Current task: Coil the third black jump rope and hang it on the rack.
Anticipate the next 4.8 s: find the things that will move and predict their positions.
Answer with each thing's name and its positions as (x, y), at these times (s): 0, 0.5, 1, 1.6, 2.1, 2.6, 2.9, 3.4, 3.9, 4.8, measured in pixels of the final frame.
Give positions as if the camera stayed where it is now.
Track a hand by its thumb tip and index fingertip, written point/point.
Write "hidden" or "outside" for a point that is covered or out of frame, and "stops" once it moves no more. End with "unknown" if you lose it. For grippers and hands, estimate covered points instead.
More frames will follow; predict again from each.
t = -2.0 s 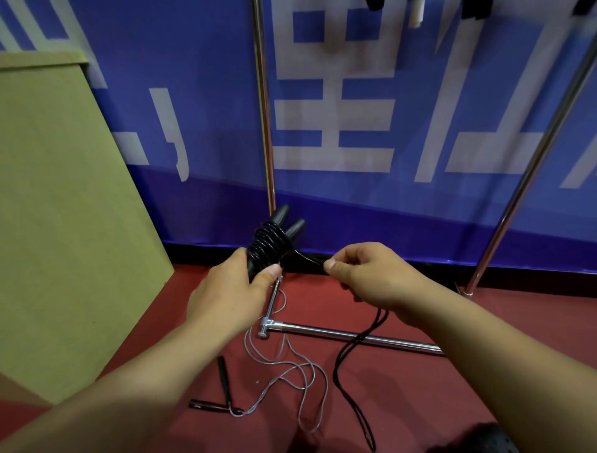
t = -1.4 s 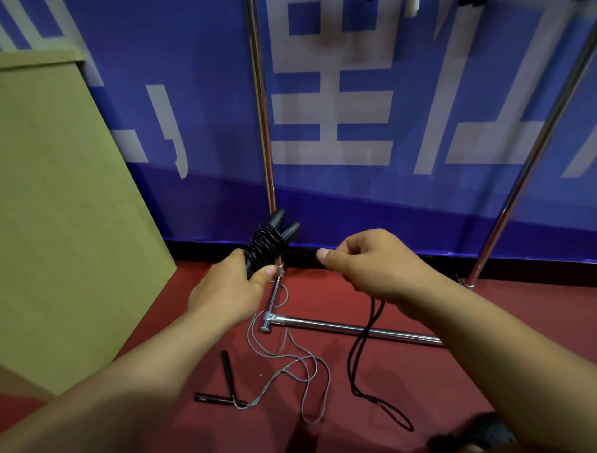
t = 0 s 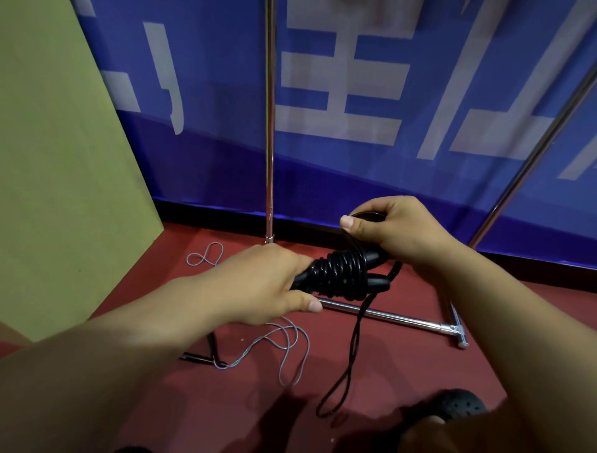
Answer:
black jump rope: (340, 276) (382, 264) (336, 201) (285, 195) (298, 261) (322, 284) (332, 274) (327, 248) (332, 249) (329, 257)
left hand: (320, 303)/(293, 288) (361, 293)/(342, 278) (337, 232)/(319, 235) (294, 214)/(275, 228) (300, 288)/(283, 284) (315, 307)/(293, 294) (320, 300)/(304, 286) (342, 268)/(323, 275) (324, 246)/(325, 269) (325, 273)/(311, 271)
right hand: (338, 218)/(344, 225) (335, 191)/(334, 216) (331, 233)/(334, 231) (303, 240)/(307, 259) (312, 258)/(309, 267) (316, 252)/(322, 252) (326, 239)/(334, 244) (330, 209)/(331, 218) (332, 206)/(334, 217) (327, 213)/(330, 222)

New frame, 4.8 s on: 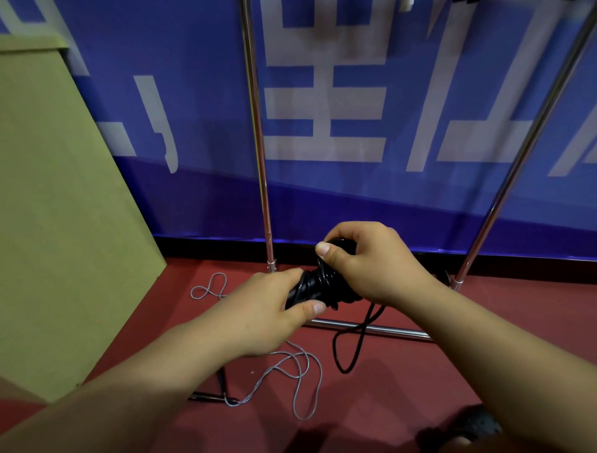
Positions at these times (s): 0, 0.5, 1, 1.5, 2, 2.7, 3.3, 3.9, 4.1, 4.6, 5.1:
black jump rope: (325, 285) (355, 327) (360, 343) (377, 328) (329, 242) (295, 254) (317, 311) (353, 325) (362, 294) (330, 237) (300, 238)
left hand: (323, 302)/(309, 300) (331, 343)/(316, 338) (330, 349)/(322, 349) (339, 348)/(337, 346) (315, 268)/(307, 278) (285, 267)/(272, 272) (299, 308)/(287, 307) (322, 324)/(318, 328) (326, 311)/(325, 311) (305, 256)/(298, 268) (287, 250)/(271, 268)
right hand: (318, 241)/(322, 250) (320, 279)/(342, 275) (348, 282)/(369, 282) (334, 261)/(340, 264) (311, 268)/(324, 293) (307, 301)/(308, 306) (311, 285)/(316, 281) (324, 288)/(330, 280) (324, 268)/(322, 270) (307, 265)/(313, 279) (293, 289)/(293, 301)

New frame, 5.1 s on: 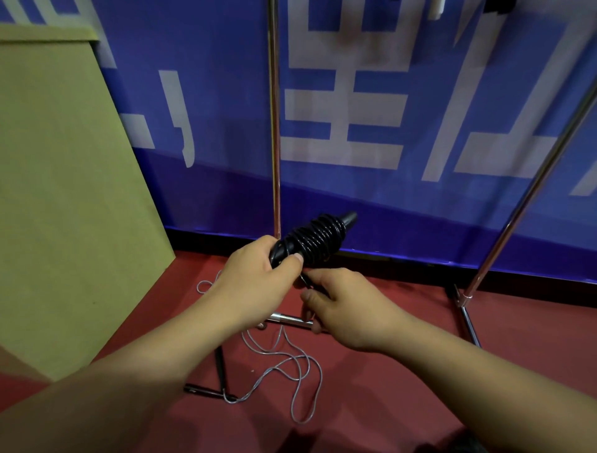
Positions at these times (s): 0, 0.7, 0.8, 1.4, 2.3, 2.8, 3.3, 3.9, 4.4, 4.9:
black jump rope: (313, 240) (303, 268) (310, 289) (335, 315) (319, 291) (297, 291) (294, 292) (300, 296) (298, 297) (292, 296)
left hand: (299, 251)/(282, 268) (297, 272)/(284, 264) (299, 284)/(291, 277) (319, 289)/(310, 289) (312, 243)/(334, 247) (297, 235)/(330, 253) (293, 235)/(322, 245) (300, 234)/(311, 257) (302, 234)/(322, 256) (304, 236)/(311, 275)
right hand: (302, 291)/(301, 302) (317, 275)/(315, 275) (318, 275)/(319, 274) (327, 247)/(332, 256) (334, 225)/(337, 235) (315, 228)/(317, 226) (329, 228)/(311, 227) (318, 242)/(316, 247) (319, 230)/(323, 244) (335, 233)/(346, 224)

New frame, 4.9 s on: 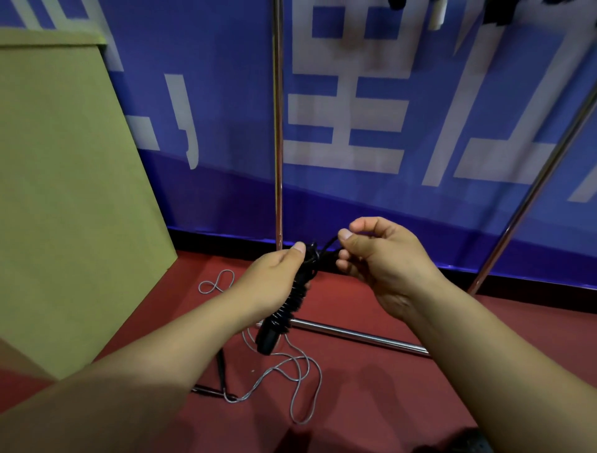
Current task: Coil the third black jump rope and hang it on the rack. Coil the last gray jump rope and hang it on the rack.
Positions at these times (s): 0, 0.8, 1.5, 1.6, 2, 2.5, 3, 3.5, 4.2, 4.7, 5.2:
black jump rope: (293, 297) (324, 176) outside outside (330, 15) outside stops
gray jump rope with black handles: (269, 370) (269, 370) (269, 370) (269, 370) (269, 370) (269, 370) (269, 370) (230, 336) (241, 292) (331, 191) (421, 251)
left hand: (306, 239)/(312, 277) (338, 78)/(348, 115) outside outside outside (276, 141)/(279, 160) (259, 330)/(258, 347) (226, 370)/(195, 388) (245, 343)/(247, 344) (340, 223)/(343, 239) (367, 260)/(369, 283)
right hand: (336, 236)/(346, 228) (365, 89)/(361, 80) outside outside outside (327, 158)/(323, 174) (296, 321)/(298, 335) (263, 358)/(271, 374) (269, 335)/(271, 346) (350, 197)/(330, 214) (365, 238)/(351, 245)

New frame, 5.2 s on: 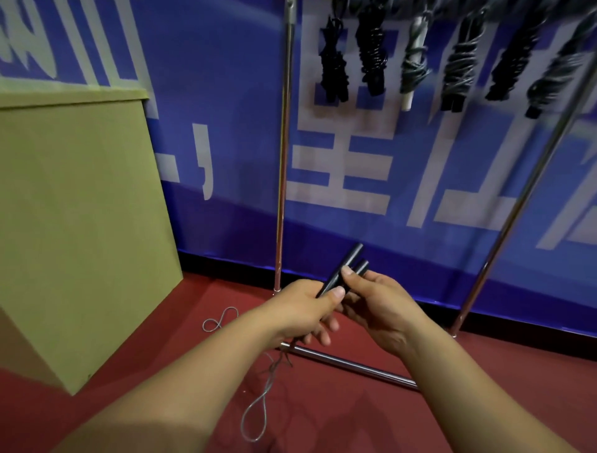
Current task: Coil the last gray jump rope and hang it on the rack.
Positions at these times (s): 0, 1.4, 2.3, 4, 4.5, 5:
gray jump rope with black handles: (338, 278) (244, 253) (206, 258) (299, 283) (287, 291) (286, 304)
left hand: (341, 287)/(342, 306) (256, 256)/(260, 253) (211, 260)/(216, 259) unknown
right hand: (340, 270)/(330, 275) (295, 263)/(265, 312) (295, 313)/(320, 322) (337, 257)/(339, 270) (321, 261)/(321, 275) (324, 270)/(310, 264)

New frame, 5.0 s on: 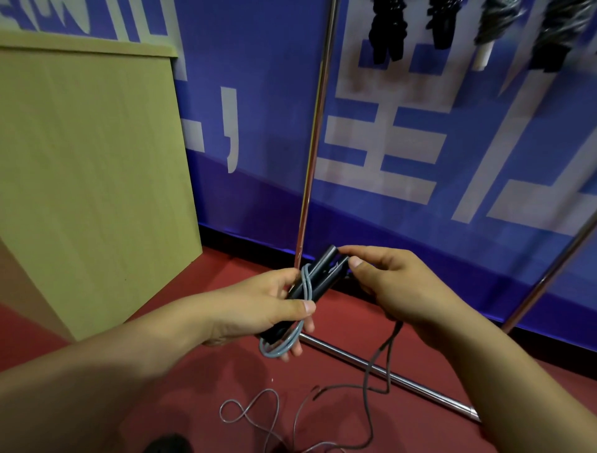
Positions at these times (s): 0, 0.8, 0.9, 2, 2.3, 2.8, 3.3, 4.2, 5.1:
gray jump rope with black handles: (304, 293) (295, 260) (293, 257) (302, 285) (314, 301) (353, 328) (374, 329) (309, 249) (304, 261)
left hand: (315, 305)/(322, 291) (302, 257)/(306, 268) (298, 252)/(303, 264) (307, 291)/(294, 298) (322, 308)/(320, 311) (354, 337)/(333, 336) (368, 345)/(378, 345) (310, 257)/(314, 267) (306, 267)/(302, 247)
right hand: (355, 258)/(338, 249) (351, 259)/(353, 281) (348, 264)/(352, 287) (307, 302)/(319, 317) (330, 281)/(330, 288) (348, 299)/(359, 290) (368, 287)/(357, 284) (360, 283)/(355, 286) (329, 286)/(333, 294)

